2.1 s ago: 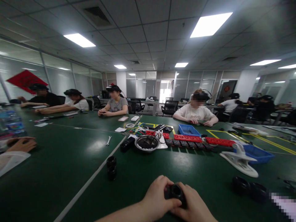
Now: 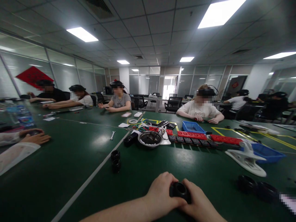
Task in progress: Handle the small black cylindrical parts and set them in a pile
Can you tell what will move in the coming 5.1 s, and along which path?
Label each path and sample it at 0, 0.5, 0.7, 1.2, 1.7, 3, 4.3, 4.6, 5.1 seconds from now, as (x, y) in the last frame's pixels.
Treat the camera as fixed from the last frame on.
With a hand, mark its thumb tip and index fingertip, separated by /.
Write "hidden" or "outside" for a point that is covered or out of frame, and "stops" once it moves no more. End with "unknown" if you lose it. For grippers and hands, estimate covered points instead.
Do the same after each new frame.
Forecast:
left hand: (184, 206)/(177, 185) (184, 211)/(184, 188) (185, 208)/(179, 187) (184, 210)/(182, 188) (184, 209)/(182, 186) (184, 205)/(179, 185) (185, 209)/(178, 187) (184, 209)/(181, 187) (185, 208)/(179, 186)
right hand: (180, 203)/(180, 194) (187, 211)/(178, 194) (180, 204)/(179, 193) (185, 210)/(180, 196) (186, 210)/(175, 186) (180, 205)/(175, 181) (181, 206)/(179, 193) (181, 209)/(174, 183) (181, 205)/(178, 192)

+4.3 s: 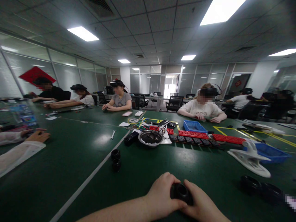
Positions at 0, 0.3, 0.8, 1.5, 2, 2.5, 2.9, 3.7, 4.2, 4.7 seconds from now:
left hand: (185, 209)/(179, 187) (184, 210)/(181, 187) (185, 208)/(179, 186) (182, 203)/(178, 184) (186, 213)/(183, 189) (184, 208)/(182, 186) (185, 209)/(180, 186) (180, 200)/(178, 184) (180, 204)/(184, 185) (180, 204)/(181, 186)
right hand: (182, 206)/(180, 193) (182, 210)/(175, 182) (182, 205)/(179, 192) (181, 200)/(181, 191) (185, 211)/(182, 200) (183, 210)/(179, 192) (183, 208)/(183, 199) (179, 201)/(181, 193) (185, 210)/(178, 189) (181, 206)/(174, 185)

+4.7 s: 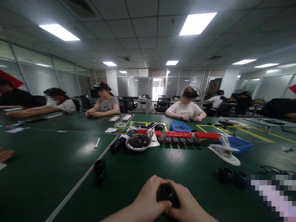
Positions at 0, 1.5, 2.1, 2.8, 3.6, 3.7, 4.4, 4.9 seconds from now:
left hand: (168, 207)/(168, 189) (169, 212)/(169, 187) (169, 210)/(165, 187) (172, 216)/(167, 190) (168, 208)/(168, 189) (168, 207)/(169, 190) (168, 202)/(167, 187) (167, 202)/(171, 187)
right hand: (168, 209)/(162, 189) (170, 216)/(163, 189) (170, 209)/(164, 191) (170, 213)/(164, 192) (170, 207)/(168, 191) (169, 214)/(165, 190) (166, 206)/(169, 192) (175, 210)/(165, 193)

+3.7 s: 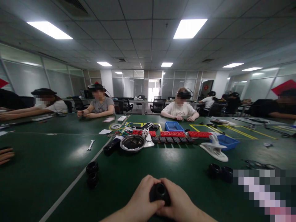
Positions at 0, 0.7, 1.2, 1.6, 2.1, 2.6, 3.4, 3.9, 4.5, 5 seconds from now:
left hand: (160, 204)/(162, 187) (161, 199)/(160, 185) (160, 199)/(164, 184) (160, 195)/(160, 183) (161, 201)/(164, 188) (161, 198)/(162, 186) (162, 203)/(162, 189) (163, 208)/(160, 191) (163, 210)/(161, 190) (161, 205)/(159, 187)
right hand: (162, 211)/(159, 188) (159, 203)/(162, 189) (167, 206)/(158, 191) (157, 206)/(160, 185) (165, 211)/(163, 195) (160, 213)/(156, 183) (163, 214)/(156, 188) (161, 210)/(164, 196) (166, 212)/(161, 196) (163, 214)/(155, 187)

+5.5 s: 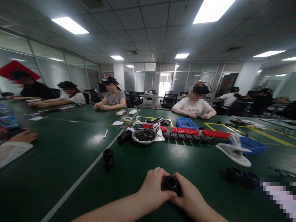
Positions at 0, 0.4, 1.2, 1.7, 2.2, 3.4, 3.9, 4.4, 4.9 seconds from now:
left hand: (174, 197)/(169, 180) (174, 199)/(170, 180) (173, 200)/(172, 180) (172, 198)/(170, 180) (174, 201)/(170, 183) (172, 200)/(174, 183) (172, 201)/(173, 183) (173, 199)/(171, 183) (174, 197)/(174, 183)
right hand: (170, 195)/(171, 185) (174, 200)/(167, 179) (177, 201)/(171, 188) (172, 201)/(167, 177) (172, 199)/(172, 188) (177, 203)/(170, 188) (173, 209)/(168, 180) (172, 197)/(173, 187) (180, 202)/(171, 189)

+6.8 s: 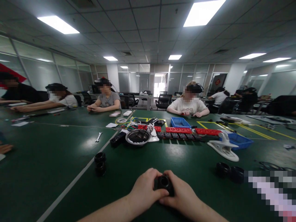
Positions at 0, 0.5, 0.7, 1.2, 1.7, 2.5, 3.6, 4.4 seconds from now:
left hand: (165, 195)/(162, 180) (168, 204)/(165, 186) (164, 192)/(161, 179) (166, 200)/(166, 183) (165, 194)/(165, 180) (164, 192)/(165, 177) (165, 198)/(168, 182) (166, 201)/(166, 183)
right hand: (164, 202)/(162, 179) (168, 209)/(169, 192) (163, 194)/(166, 185) (172, 203)/(166, 190) (161, 202)/(164, 177) (161, 207)/(164, 181) (170, 215)/(160, 182) (165, 210)/(162, 187)

